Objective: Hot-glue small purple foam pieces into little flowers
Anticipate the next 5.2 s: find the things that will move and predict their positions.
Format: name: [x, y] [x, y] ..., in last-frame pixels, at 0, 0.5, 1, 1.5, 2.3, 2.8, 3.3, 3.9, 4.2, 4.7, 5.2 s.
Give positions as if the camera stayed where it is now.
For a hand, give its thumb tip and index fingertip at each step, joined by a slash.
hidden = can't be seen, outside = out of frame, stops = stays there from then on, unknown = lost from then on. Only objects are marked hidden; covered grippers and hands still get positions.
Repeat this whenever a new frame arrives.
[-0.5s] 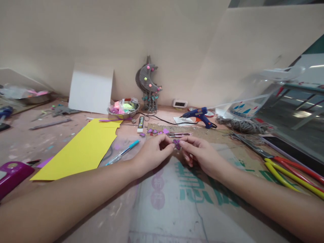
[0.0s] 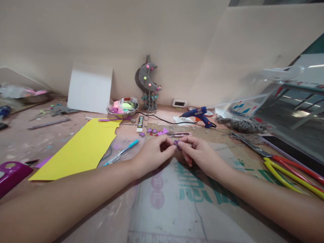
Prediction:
purple foam flower with gray yarn: [176, 143] [175, 140] [176, 141] [177, 141] [176, 146] [178, 142] [194, 128] [185, 136] [183, 139] [194, 129] [189, 135]
left hand: [175, 147]/[174, 151] [173, 141]/[170, 146] [173, 142]/[171, 146] [177, 143]/[178, 142] [174, 144]/[173, 148] [171, 134]/[174, 142] [172, 139]/[169, 144] [167, 135]/[165, 148] [174, 145]/[172, 146] [171, 137]/[168, 144] [172, 138]/[168, 147]
right hand: [177, 141]/[179, 149] [194, 128]/[189, 130] [186, 138]/[185, 135] [182, 142]/[180, 146] [179, 144]/[177, 148] [182, 141]/[181, 145] [199, 126]/[197, 134] [190, 134]/[189, 140] [187, 137]/[184, 142] [199, 126]/[198, 136] [194, 130]/[194, 138]

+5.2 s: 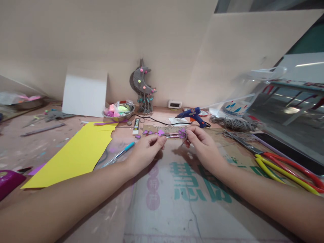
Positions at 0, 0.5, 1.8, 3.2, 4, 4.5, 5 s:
blue hot glue gun: [191, 114] [191, 114] [191, 114] [191, 114] [191, 114] [191, 114] [200, 112]
purple foam flower with gray yarn: [182, 135] [174, 141] [170, 141] [163, 135] [171, 141] stops
left hand: [166, 139]/[163, 148] [171, 147]/[173, 148] [168, 143]/[167, 146] [162, 136]/[161, 141] [168, 143]/[167, 145] stops
right hand: [187, 130]/[187, 138] [180, 139]/[177, 143] [180, 137]/[177, 137] [248, 89]/[250, 106] [181, 140]/[175, 137] [194, 123]/[199, 124] unknown

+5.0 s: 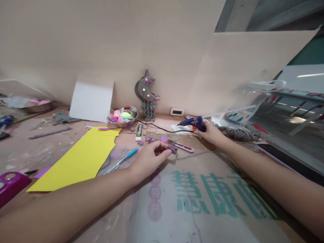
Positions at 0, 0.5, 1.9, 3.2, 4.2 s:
blue hot glue gun: [202, 121] [211, 119] [201, 154] stops

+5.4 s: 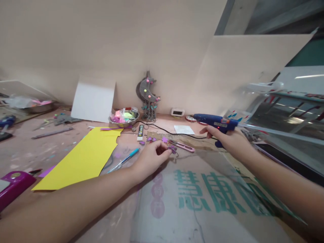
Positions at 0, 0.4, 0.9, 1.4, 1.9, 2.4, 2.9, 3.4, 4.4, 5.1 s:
blue hot glue gun: [216, 122] [195, 122] stops
left hand: [171, 150]/[168, 154] [172, 151]/[169, 154] [171, 150]/[169, 153] [171, 150]/[169, 153] [174, 155]/[172, 157] [175, 155]/[176, 151] [177, 158]/[177, 156] [172, 156]/[178, 158] [173, 156]/[179, 160] [173, 155]/[181, 157]
right hand: [206, 126]/[203, 132] [191, 126]/[196, 130] [201, 134]/[204, 131] [178, 156]/[176, 141] [184, 152]/[180, 153] [179, 152]/[179, 157] [177, 154]/[177, 159] [177, 154]/[175, 156] [177, 153]/[178, 155] [176, 154]/[178, 153]

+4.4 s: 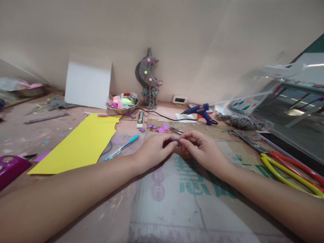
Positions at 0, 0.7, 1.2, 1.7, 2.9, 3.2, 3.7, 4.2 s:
left hand: [176, 143]/[182, 147] [175, 142]/[184, 144] [178, 140]/[181, 140] [176, 139]/[179, 144] [175, 142]/[179, 143] [175, 143]/[180, 143] [176, 144]/[180, 145] [176, 144]/[181, 146]
right hand: [181, 140]/[181, 142] [179, 140]/[180, 140] [180, 138]/[182, 141] [178, 141]/[181, 143] [195, 128]/[193, 129] [193, 128]/[192, 139] [183, 138]/[183, 136] [184, 136]/[183, 134]

